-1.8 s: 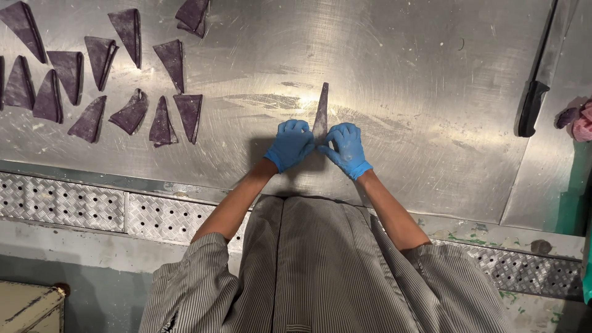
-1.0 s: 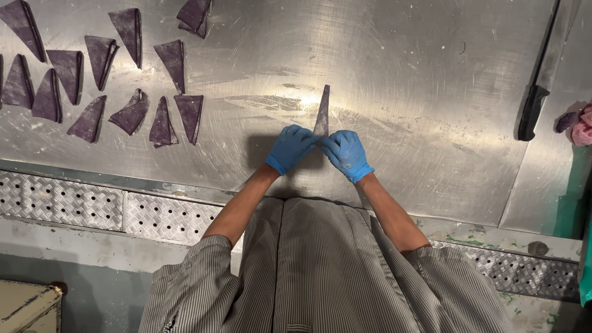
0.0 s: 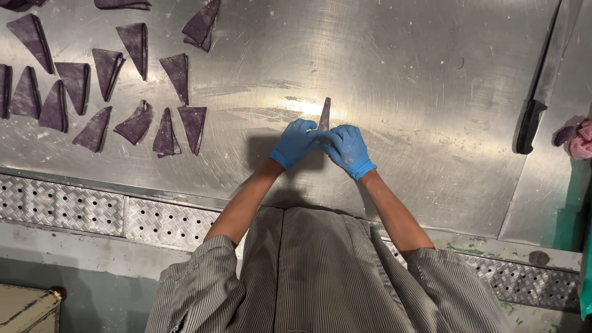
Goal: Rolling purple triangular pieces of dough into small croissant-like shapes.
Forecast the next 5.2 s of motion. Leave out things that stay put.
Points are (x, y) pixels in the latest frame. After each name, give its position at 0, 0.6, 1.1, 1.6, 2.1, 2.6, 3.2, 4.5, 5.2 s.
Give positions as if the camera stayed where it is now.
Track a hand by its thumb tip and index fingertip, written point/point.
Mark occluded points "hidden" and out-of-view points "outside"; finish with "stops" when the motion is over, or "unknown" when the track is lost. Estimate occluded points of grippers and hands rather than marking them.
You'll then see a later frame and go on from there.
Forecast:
purple dough triangle: (325, 122) (329, 116) (337, 120) (349, 126) (359, 139) (363, 140) (367, 143) (457, 162) outside
left hand: (320, 143)/(323, 131) (327, 139)/(335, 121) (334, 129)/(335, 117) (344, 132)/(352, 121) (353, 145)/(361, 130) (359, 150)/(368, 132) (363, 150)/(370, 131) (440, 163)/(450, 147) (480, 191)/(489, 167)
right hand: (324, 146)/(324, 132) (328, 140)/(330, 126) (334, 127)/(345, 97) (357, 132)/(362, 99) (368, 137)/(375, 105) (370, 140)/(379, 108) (377, 142)/(389, 111) (468, 166)/(482, 145) outside/(586, 208)

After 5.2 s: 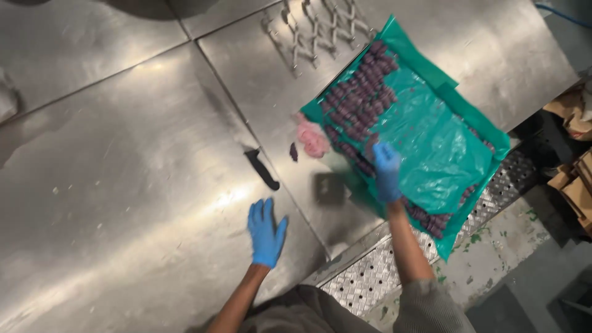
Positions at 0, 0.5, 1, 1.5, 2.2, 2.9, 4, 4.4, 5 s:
purple dough triangle: (373, 144) (395, 85) (382, 83) hidden hidden hidden hidden hidden hidden
left hand: (286, 218)/(269, 200) (283, 239)/(267, 215) (282, 233)/(265, 211) (163, 283)/(160, 287) (26, 317)/(18, 317) (146, 314)/(135, 300) outside/(198, 319) (226, 332)/(196, 318) (227, 330)/(199, 314)
right hand: (375, 148)/(372, 149) (390, 89)/(401, 90) (410, 73)/(407, 78) (242, 227)/(238, 221) (190, 313)/(190, 304) (157, 300)/(136, 324) (173, 302)/(172, 305) (166, 303)/(167, 305) (139, 276)/(140, 280)

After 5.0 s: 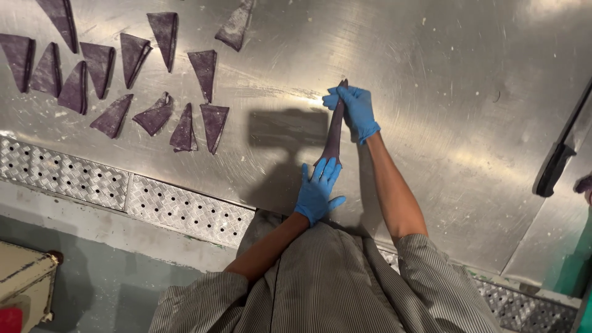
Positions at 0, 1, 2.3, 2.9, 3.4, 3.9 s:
dark purple dough triangle: (334, 134) (338, 137) (335, 158) (336, 158) (337, 152) (338, 150)
left hand: (345, 199)/(337, 165) (332, 192)/(336, 168) (314, 170)/(320, 167) (322, 169)/(324, 158) (323, 169)/(319, 163) (325, 164)/(327, 159)
right hand: (339, 88)/(331, 91) (342, 172)/(349, 153) (337, 178)/(338, 173) (340, 173)/(340, 169) (331, 174)/(338, 167) (331, 174)/(335, 166)

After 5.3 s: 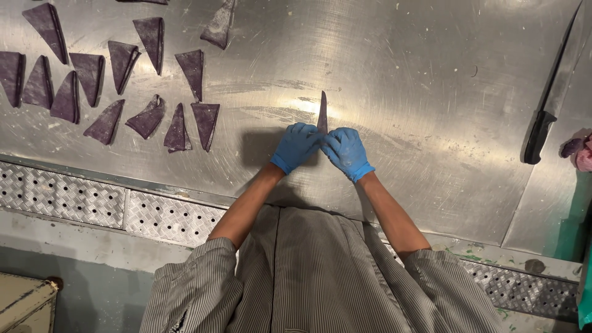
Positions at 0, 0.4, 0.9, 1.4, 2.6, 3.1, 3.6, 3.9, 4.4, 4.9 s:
dark purple dough triangle: (323, 121) (323, 120) (324, 115) (345, 121) (369, 139) (369, 141) (371, 139) (375, 137) (433, 159) (486, 214)
left hand: (320, 146)/(322, 134) (322, 142)/(321, 131) (326, 120)/(321, 109) (340, 132)/(345, 119) (361, 146)/(370, 129) (363, 146)/(369, 131) (365, 147)/(372, 129) (369, 145)/(373, 125) (421, 156)/(425, 115) (460, 203)/(463, 184)
right hand: (322, 147)/(324, 136) (324, 143)/(325, 130) (327, 134)/(347, 103) (346, 130)/(350, 95) (377, 143)/(387, 103) (379, 144)/(390, 106) (384, 143)/(399, 105) (388, 142)/(403, 105) (439, 165)/(446, 132) (479, 217)/(475, 210)

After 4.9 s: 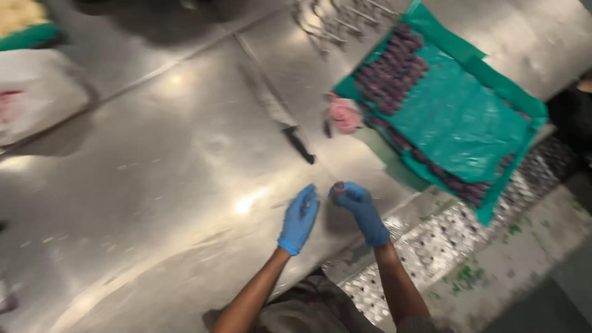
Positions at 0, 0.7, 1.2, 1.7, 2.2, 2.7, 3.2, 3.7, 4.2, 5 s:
dark purple dough triangle: (338, 191) (424, 53) (423, 55) hidden hidden hidden hidden hidden hidden hidden
floury purple dough triangle: (20, 321) (20, 321) (20, 321) (20, 321) outside (73, 308) outside outside (179, 332) (170, 321)
left hand: (317, 203)/(311, 185) (319, 227)/(308, 204) (328, 221)/(316, 197) (259, 220)/(254, 213) (90, 316)/(72, 319) (120, 276)/(118, 276) (240, 293)/(236, 286) (267, 313)/(239, 298) (274, 304)/(246, 290) (273, 306)/(249, 290)
right hand: (337, 197)/(332, 194) (418, 61)/(424, 54) (424, 56)/(431, 48) (298, 184)/(296, 181) (261, 250)/(260, 246) (245, 255)/(244, 250) (221, 276)/(218, 281) (225, 279)/(225, 283) (209, 266)/(212, 271) (181, 237)/(182, 239)

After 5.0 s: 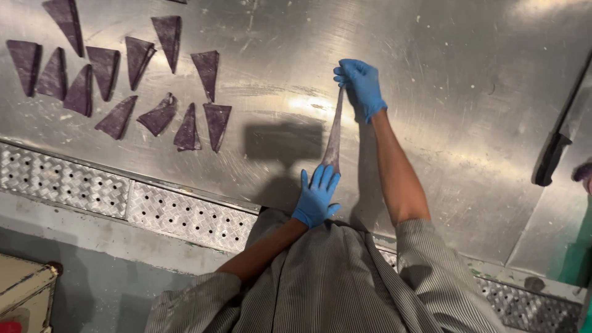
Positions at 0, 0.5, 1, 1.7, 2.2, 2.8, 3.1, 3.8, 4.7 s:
floury purple dough triangle: (334, 141) (331, 154) (327, 157) (330, 158) (330, 154) (329, 150) (328, 150) (327, 145) (327, 134)
left hand: (340, 206)/(336, 174) (315, 178)/(317, 166) (306, 171)/(314, 166) (318, 169)/(317, 153) (323, 176)/(319, 167) (324, 170)/(322, 161) (313, 168)/(321, 162) (321, 163)/(325, 154) (325, 156)/(334, 138)
right hand: (346, 65)/(339, 67) (335, 183)/(336, 170) (337, 178)/(335, 171) (337, 174)/(336, 169) (328, 179)/(332, 170) (328, 178)/(328, 170) (329, 174)/(328, 164) (327, 168)/(327, 156) (328, 156)/(331, 146)

